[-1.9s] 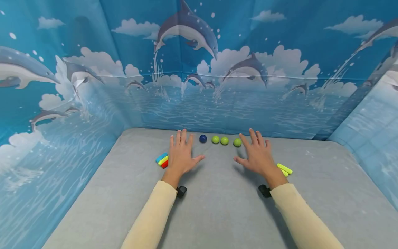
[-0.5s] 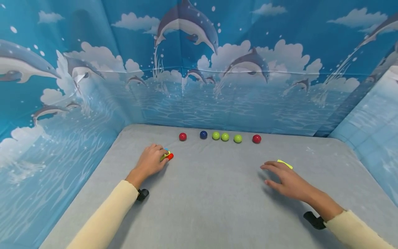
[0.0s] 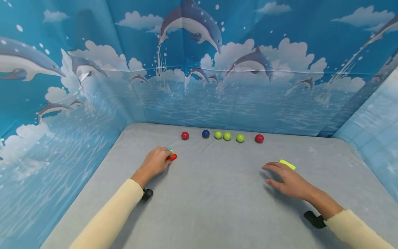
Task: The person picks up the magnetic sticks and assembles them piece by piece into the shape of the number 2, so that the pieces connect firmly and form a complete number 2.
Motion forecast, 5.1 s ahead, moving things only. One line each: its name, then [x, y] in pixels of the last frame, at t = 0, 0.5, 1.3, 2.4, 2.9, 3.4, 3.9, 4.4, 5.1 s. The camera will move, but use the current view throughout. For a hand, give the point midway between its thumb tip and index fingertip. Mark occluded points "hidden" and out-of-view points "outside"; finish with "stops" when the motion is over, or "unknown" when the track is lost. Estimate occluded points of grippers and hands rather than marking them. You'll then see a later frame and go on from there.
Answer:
red magnetic stick: [172, 158] [173, 160] [188, 159] [216, 156] [222, 156] stops
red magnetic ball: [259, 138] [259, 138] [259, 138] [259, 138] [259, 138] [259, 138] [258, 140] [258, 142] [250, 147]
left hand: [177, 161] [180, 160] [195, 159] [222, 156] [228, 156] stops
right hand: [269, 175] [270, 175] [271, 169] [269, 166] [272, 156] [270, 140] [265, 140] [262, 142] [254, 147]

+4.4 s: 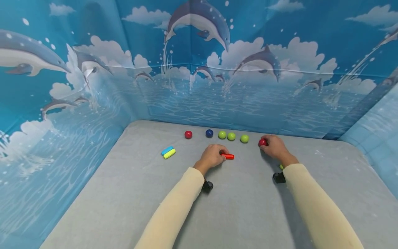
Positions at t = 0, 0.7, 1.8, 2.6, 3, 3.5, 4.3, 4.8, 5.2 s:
red magnetic ball: [263, 143] [255, 147] [241, 154] [237, 153] stops
left hand: [233, 156] [233, 157] [233, 157] [232, 156] [226, 153] [231, 153] [232, 153] [230, 151] [207, 136]
right hand: [267, 142] [260, 148] [246, 154] [243, 152] stops

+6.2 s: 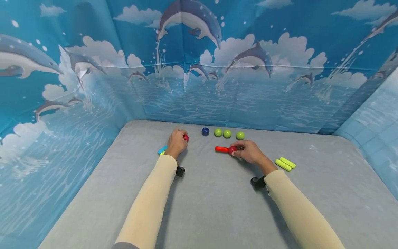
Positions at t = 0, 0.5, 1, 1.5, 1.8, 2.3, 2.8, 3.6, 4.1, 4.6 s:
red magnetic ball: [185, 138] [186, 140] [194, 149] [202, 150] [207, 149] stops
left hand: [193, 138] [194, 138] [202, 148] [210, 148] [214, 148] [215, 148] [216, 147] [216, 148] [216, 148] [220, 148]
right hand: [238, 150] [238, 150] [238, 150] [238, 150] [238, 150] [238, 150] [237, 149] [235, 150] [236, 150] [251, 153]

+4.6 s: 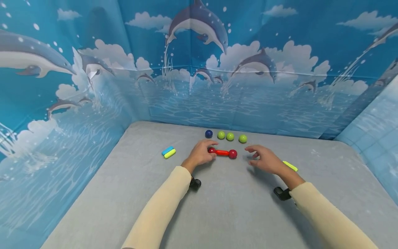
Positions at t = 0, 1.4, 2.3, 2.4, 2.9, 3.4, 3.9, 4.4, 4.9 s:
yellow-green magnetic stick: hidden [283, 171] [266, 176] [260, 175] [239, 166] [235, 165] stops
left hand: [223, 150] [235, 153] stops
right hand: [253, 156] [290, 172] [269, 173] [264, 172] [244, 163] [240, 161] stops

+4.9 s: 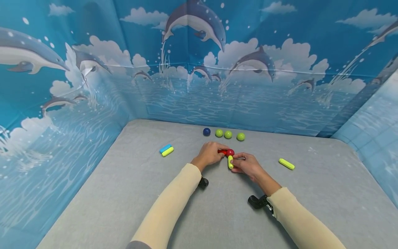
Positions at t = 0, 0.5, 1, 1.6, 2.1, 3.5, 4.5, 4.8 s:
green magnetic ball: [241, 137] [241, 137] [241, 137] [241, 136] [236, 142] [248, 156] [239, 175] [236, 175]
right hand: [237, 159] [239, 158] [252, 144] [250, 137] [242, 141] [253, 156] [245, 175] [244, 175]

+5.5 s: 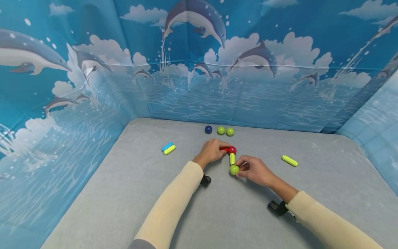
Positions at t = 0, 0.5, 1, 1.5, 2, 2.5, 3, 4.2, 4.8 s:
yellow-green magnetic stick: [170, 150] [170, 150] [170, 150] [170, 150] [170, 150] [170, 150] [171, 149] [181, 156] [201, 163]
left hand: [234, 149] [234, 148] [236, 146] [236, 144] [222, 134] [200, 136] [179, 148] [189, 156] [208, 163]

